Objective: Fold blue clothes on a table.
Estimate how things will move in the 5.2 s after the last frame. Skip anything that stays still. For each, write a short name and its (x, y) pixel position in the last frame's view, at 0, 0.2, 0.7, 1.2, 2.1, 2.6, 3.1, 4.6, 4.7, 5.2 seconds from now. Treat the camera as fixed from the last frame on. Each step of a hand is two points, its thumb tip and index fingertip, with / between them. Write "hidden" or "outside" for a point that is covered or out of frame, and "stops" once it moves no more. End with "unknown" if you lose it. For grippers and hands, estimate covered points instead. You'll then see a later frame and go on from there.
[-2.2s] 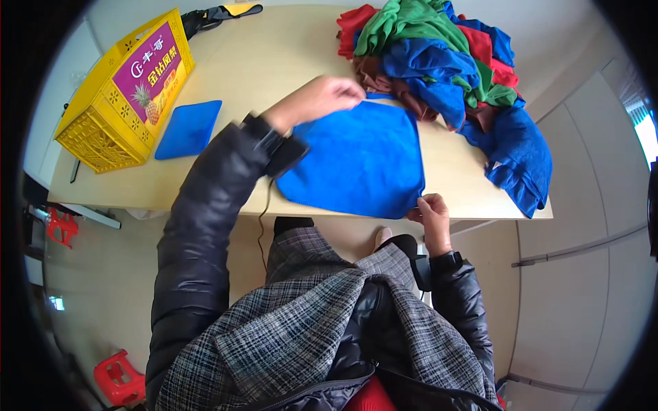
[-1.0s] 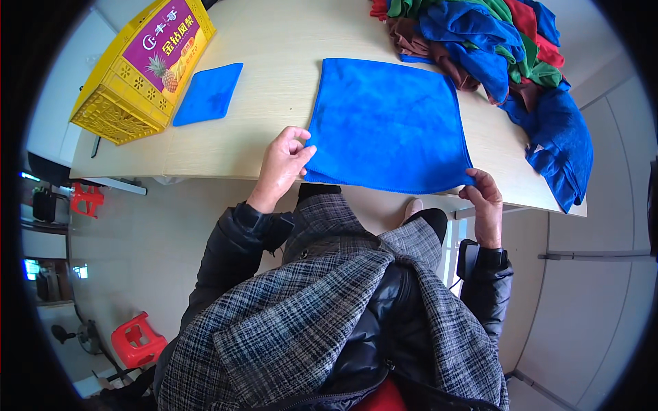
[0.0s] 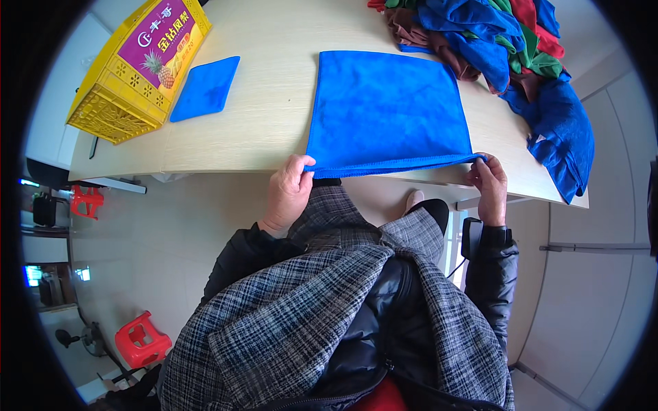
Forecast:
blue cloth: (388, 111) (389, 111) (391, 114) (385, 98) (396, 21) (369, 106) (364, 111) stops
left hand: (311, 174)/(313, 163) (313, 172)/(315, 163) (325, 184)/(324, 173) (298, 144)/(299, 135) outside (275, 144)/(277, 138) (274, 148)/(276, 144) (339, 141)/(338, 104) (343, 160)/(343, 121) (301, 178)/(303, 150)
right hand: (481, 159)/(476, 156) (482, 158)/(477, 157) (483, 157)/(478, 157) (496, 141)/(491, 138) (550, 27)/(544, 25) (445, 165)/(442, 161) (439, 146)/(435, 138) (395, 141)/(402, 108) (378, 158)/(384, 123) (438, 185)/(445, 147)

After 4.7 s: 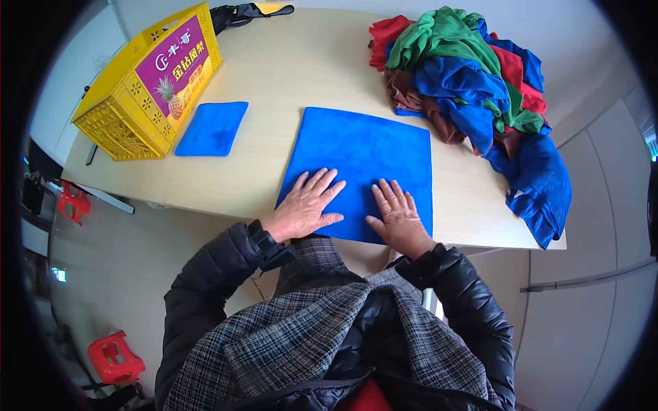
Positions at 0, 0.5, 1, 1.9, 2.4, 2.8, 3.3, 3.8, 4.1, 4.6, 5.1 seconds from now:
blue cloth: (360, 170) (360, 170) (356, 189) (355, 173) (354, 191) stops
left hand: (339, 218)/(341, 181) (299, 231)/(304, 207) (279, 226)/(282, 217) (290, 164)/(284, 145) (285, 179)/(278, 158) (287, 180)/(280, 159) (342, 225)/(344, 195) (331, 258)/(331, 252) (314, 269)/(311, 268) (346, 251)/(345, 251) (358, 206)/(358, 206)
right hand: (371, 218)/(378, 185) (422, 242)/(431, 209) (423, 247)/(416, 223) (416, 185)/(416, 194) (424, 200)/(430, 205) (432, 202)/(441, 196) (372, 215)/(384, 188) (397, 206)/(407, 181) (410, 223)/(413, 197) (422, 236)/(422, 208) (420, 239)/(418, 211)

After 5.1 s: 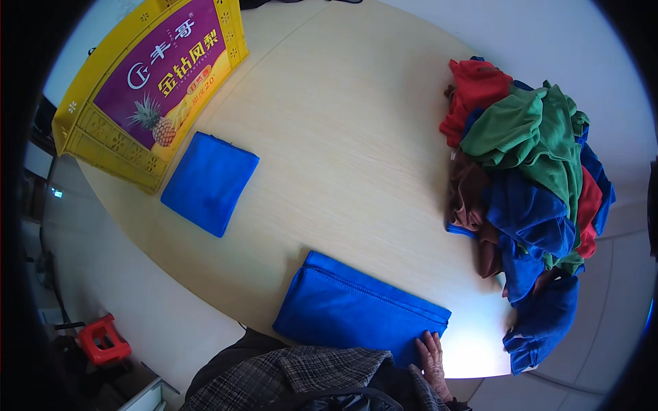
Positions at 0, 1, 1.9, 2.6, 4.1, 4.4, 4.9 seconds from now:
blue cloth: (360, 311) (360, 311) (360, 311) (373, 309) (380, 319) (373, 329) (373, 329)
left hand: (364, 274)/(364, 271) (311, 376)/(323, 370) (347, 289)/(357, 265) (368, 277)/(363, 261) (350, 287)/(349, 276) (343, 298)/(349, 284) (339, 320)/(347, 293)
right hand: (406, 367)/(417, 341) (399, 347)/(415, 327) unknown

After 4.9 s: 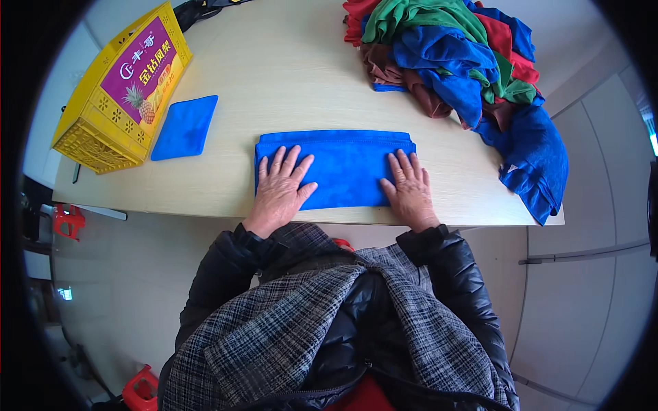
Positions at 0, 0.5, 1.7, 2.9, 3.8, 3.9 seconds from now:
blue cloth: (337, 170) (337, 170) (340, 149) (358, 159) (344, 159) (344, 159)
left hand: (312, 186)/(308, 156) (297, 173)/(286, 148) (322, 110)/(323, 108) (343, 175)/(340, 144) (346, 155)/(340, 126) (346, 155)/(340, 126)

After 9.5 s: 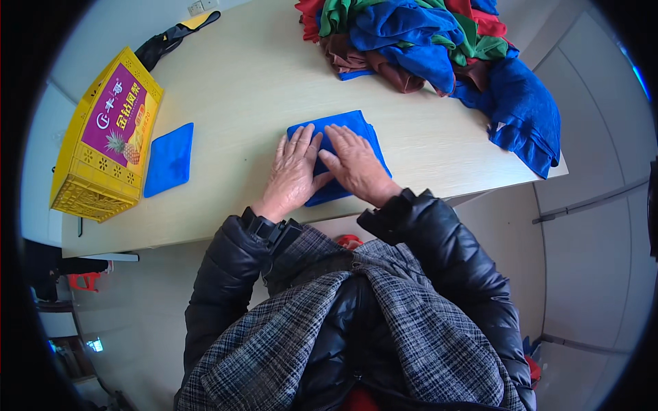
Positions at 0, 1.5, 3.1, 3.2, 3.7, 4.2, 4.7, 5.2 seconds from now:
left hand: (325, 171)/(316, 138) (348, 164)/(331, 135) (348, 174)/(337, 139) (347, 164)/(336, 132) unknown
right hand: (325, 155)/(328, 130) (340, 158)/(344, 132) (346, 163)/(355, 135) (341, 163)/(347, 133) (341, 166)/(348, 135) (343, 164)/(349, 132) (341, 162)/(349, 132) (341, 149)/(347, 122)

